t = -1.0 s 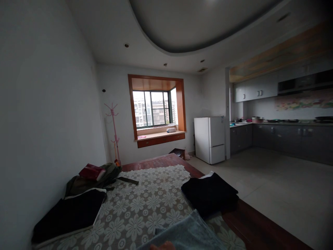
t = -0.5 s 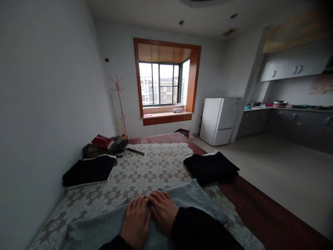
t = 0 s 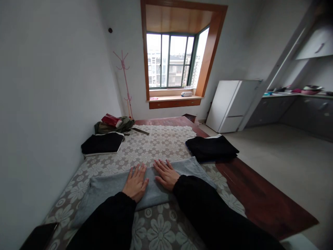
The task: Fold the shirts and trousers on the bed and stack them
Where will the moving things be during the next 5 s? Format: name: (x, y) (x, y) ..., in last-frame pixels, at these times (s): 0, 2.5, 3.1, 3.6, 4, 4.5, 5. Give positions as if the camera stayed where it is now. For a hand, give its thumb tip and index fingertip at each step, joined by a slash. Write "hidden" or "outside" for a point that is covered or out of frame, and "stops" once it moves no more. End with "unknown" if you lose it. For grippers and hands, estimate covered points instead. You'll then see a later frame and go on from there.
light grey garment: (150, 186) (168, 178) (169, 182) (169, 182) (166, 183) (166, 183) (157, 177)
left hand: (145, 181)/(146, 169) (156, 188)/(160, 176) (156, 194)/(160, 178) (153, 191)/(153, 172) (139, 178)/(137, 170) (143, 179)/(143, 168) (134, 174)/(135, 167)

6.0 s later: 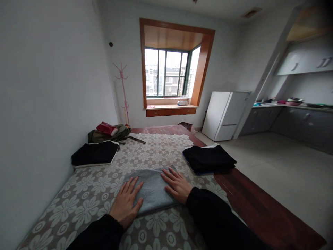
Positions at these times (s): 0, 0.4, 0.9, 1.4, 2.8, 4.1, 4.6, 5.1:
light grey garment: (152, 190) (153, 188) (153, 189) (156, 185) (208, 152) (213, 153) stops
right hand: (165, 189)/(161, 175) (168, 187)/(176, 168) (173, 187)/(177, 181) (173, 171)/(171, 158) (226, 143)/(217, 131) (189, 159)/(187, 149) (187, 163)/(187, 150) (120, 161)/(122, 163)

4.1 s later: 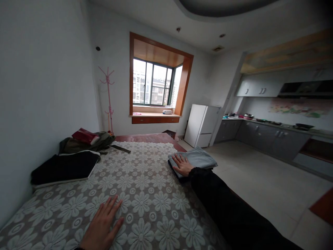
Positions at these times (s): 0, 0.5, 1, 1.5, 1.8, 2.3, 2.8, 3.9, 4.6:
black printed T-shirt: (66, 167) (66, 167) (66, 167) (62, 165) (101, 188) (115, 187) (120, 187) (121, 184) (126, 186)
left hand: (122, 219)/(123, 203) (122, 220)/(122, 203) (120, 221)/(122, 199) (85, 198)/(96, 191) (66, 200)/(84, 188) (90, 195)/(101, 188) (77, 199)/(84, 196) (78, 182)/(78, 177) (30, 224)/(43, 218)
right hand: (174, 168)/(172, 157) (172, 172)/(172, 159) (100, 175)/(102, 177) (82, 157)/(84, 160) (123, 183)/(127, 177) (78, 214)/(90, 190) (152, 164)/(148, 164) (161, 168)/(157, 164) (178, 183)/(178, 183)

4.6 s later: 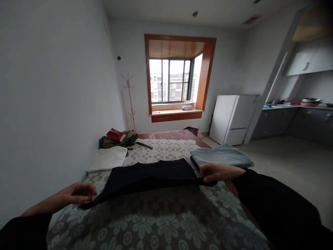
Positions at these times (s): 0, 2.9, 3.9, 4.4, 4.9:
black printed T-shirt: (151, 176) (155, 246) stops
left hand: (90, 194)/(96, 192) outside unknown
right hand: (201, 178)/(202, 178) outside outside outside outside

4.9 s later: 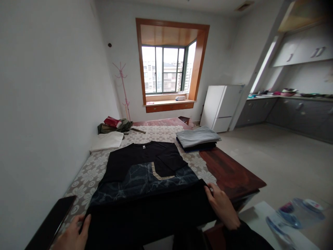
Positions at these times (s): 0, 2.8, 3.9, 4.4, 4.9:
left hand: (86, 216)/(87, 221) (115, 240)/(116, 227) (140, 233)/(151, 207) (92, 249)/(103, 220) (139, 231)/(151, 209)
right hand: (206, 188)/(204, 190) (197, 214)/(194, 198) (171, 229)/(156, 204) (213, 209)/(197, 191) (170, 228)/(153, 207)

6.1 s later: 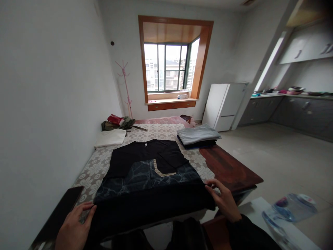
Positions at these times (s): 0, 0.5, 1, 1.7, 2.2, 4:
black printed T-shirt: (148, 181) (149, 192) (146, 177) (148, 162) (147, 162) (148, 171)
right hand: (207, 186)/(207, 187) (237, 245)/(234, 245) (207, 153)/(208, 151) (174, 136)/(174, 135) (171, 138)/(171, 136) (205, 168)/(204, 168)

